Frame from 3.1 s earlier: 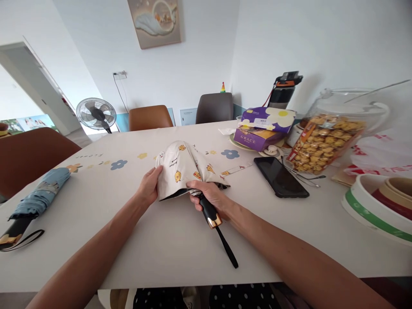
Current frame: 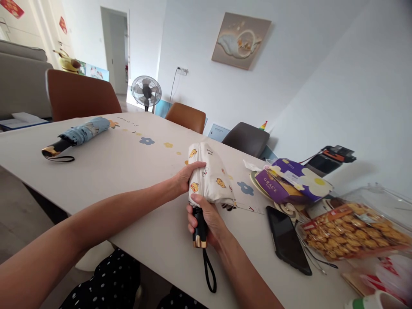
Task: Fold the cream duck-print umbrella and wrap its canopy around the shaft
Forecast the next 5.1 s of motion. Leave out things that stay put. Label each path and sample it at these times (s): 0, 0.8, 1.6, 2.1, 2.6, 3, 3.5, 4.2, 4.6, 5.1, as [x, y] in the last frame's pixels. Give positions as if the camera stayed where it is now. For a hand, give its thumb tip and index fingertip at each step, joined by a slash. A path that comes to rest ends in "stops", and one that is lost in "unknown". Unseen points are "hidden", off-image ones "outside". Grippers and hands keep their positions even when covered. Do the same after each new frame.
cream duck-print umbrella: [205, 182] [204, 187] [206, 181] [214, 196] [210, 184] [210, 180] [212, 179] [210, 181] [204, 184] [202, 182]
left hand: [205, 163]/[209, 167] [177, 149]/[176, 151] [233, 208]/[233, 206] [241, 176]/[244, 180] [177, 161]/[183, 163] [174, 162]/[180, 165] [178, 176]/[181, 178] [218, 158]/[210, 153] [206, 155]/[205, 157] [203, 153]/[202, 154]
right hand: [192, 194]/[191, 205] [193, 190]/[195, 199] [198, 194]/[198, 197] [199, 193]/[199, 198] [199, 189]/[200, 195] [214, 180]/[205, 196] [207, 187]/[210, 196] [198, 195]/[200, 207] [192, 198]/[194, 212] [192, 194]/[186, 192]

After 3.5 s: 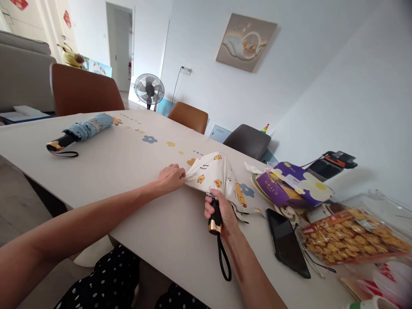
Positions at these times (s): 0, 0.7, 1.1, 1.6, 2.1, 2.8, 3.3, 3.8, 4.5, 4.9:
cream duck-print umbrella: [215, 180] [213, 182] [207, 184] [205, 183] [207, 189] [220, 182] [218, 185] [219, 185] [221, 190] [215, 182]
left hand: [181, 176]/[184, 178] [222, 159]/[214, 154] [210, 156]/[209, 157] [207, 154]/[205, 155] unknown
right hand: [211, 188]/[213, 197] [201, 195]/[203, 207] [196, 198]/[197, 212] [196, 194]/[190, 192] [194, 194]/[197, 200] [207, 196]/[209, 196] unknown

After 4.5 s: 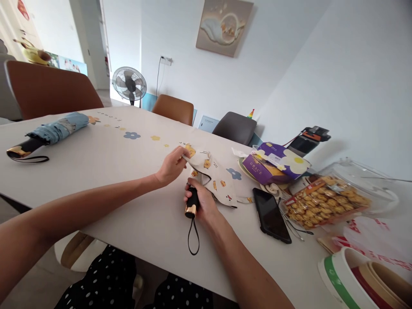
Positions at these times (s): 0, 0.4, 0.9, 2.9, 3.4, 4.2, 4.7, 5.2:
cream duck-print umbrella: [204, 175] [199, 168] [204, 168] [181, 168] [181, 170] [201, 175] [201, 184] [195, 169]
left hand: [182, 161]/[188, 160] [165, 155]/[170, 153] [168, 160]/[173, 161] unknown
right hand: [189, 178]/[191, 183] [191, 174]/[194, 181] [197, 175]/[201, 181] [172, 193]/[176, 204] [171, 193]/[173, 209] [188, 176]/[191, 182] [184, 180]/[187, 185] [184, 187]/[185, 186]

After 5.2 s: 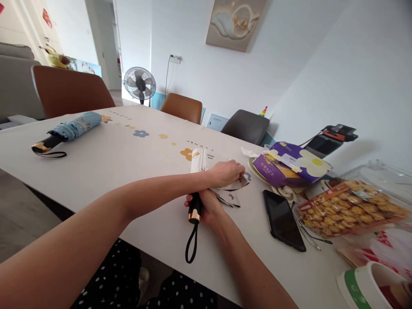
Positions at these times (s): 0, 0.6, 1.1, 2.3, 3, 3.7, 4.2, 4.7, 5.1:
cream duck-print umbrella: [202, 168] [204, 171] [203, 170] [205, 169] [218, 165] [218, 167] [213, 167] [216, 174] [219, 177]
left hand: [237, 175]/[240, 178] [182, 141]/[186, 135] [170, 154]/[170, 154] [185, 152]/[189, 145] [222, 140]/[222, 147] [220, 141]/[221, 150] [218, 151]/[215, 154] [214, 155]/[208, 154] [240, 178]/[247, 181]
right hand: [191, 186]/[191, 185] [191, 180]/[192, 182] [202, 170]/[198, 179] [197, 180]/[200, 185] [201, 182]/[202, 190] [200, 177]/[197, 185] [201, 173]/[198, 177] [199, 176]/[198, 179] [200, 177]/[201, 179]

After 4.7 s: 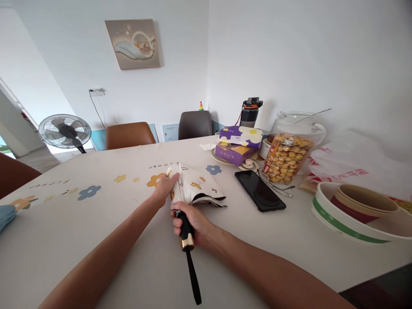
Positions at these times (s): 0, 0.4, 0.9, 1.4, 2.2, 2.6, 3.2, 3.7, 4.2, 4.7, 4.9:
cream duck-print umbrella: [189, 190] [192, 193] [198, 192] [185, 188] [185, 189] [187, 189] [182, 188] [181, 190] [185, 194] stops
left hand: [177, 172]/[173, 173] [210, 181]/[217, 180] [206, 165]/[212, 164] [144, 189]/[146, 188] [159, 190]/[167, 185] [180, 171]/[173, 165] [173, 169]/[180, 169] [174, 169]/[180, 173] [170, 173]/[165, 168] [208, 205]/[207, 204] [205, 195]/[204, 202]
right hand: [173, 205]/[174, 209] [175, 206]/[177, 207] [174, 206]/[178, 206] [177, 197]/[179, 204] [177, 206]/[182, 208] [176, 208]/[180, 211] [171, 214]/[179, 214] [170, 211]/[171, 212] [170, 209]/[172, 212] [174, 208]/[171, 211] [174, 209]/[172, 213]

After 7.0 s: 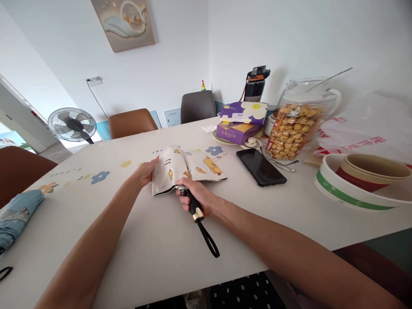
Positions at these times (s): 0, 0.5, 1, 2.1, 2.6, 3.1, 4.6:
right hand: [176, 182]/[180, 188] [176, 180]/[183, 187] [175, 183]/[182, 186] [170, 183]/[173, 190] [166, 189]/[172, 196] [168, 189]/[172, 192] [177, 171]/[173, 189]

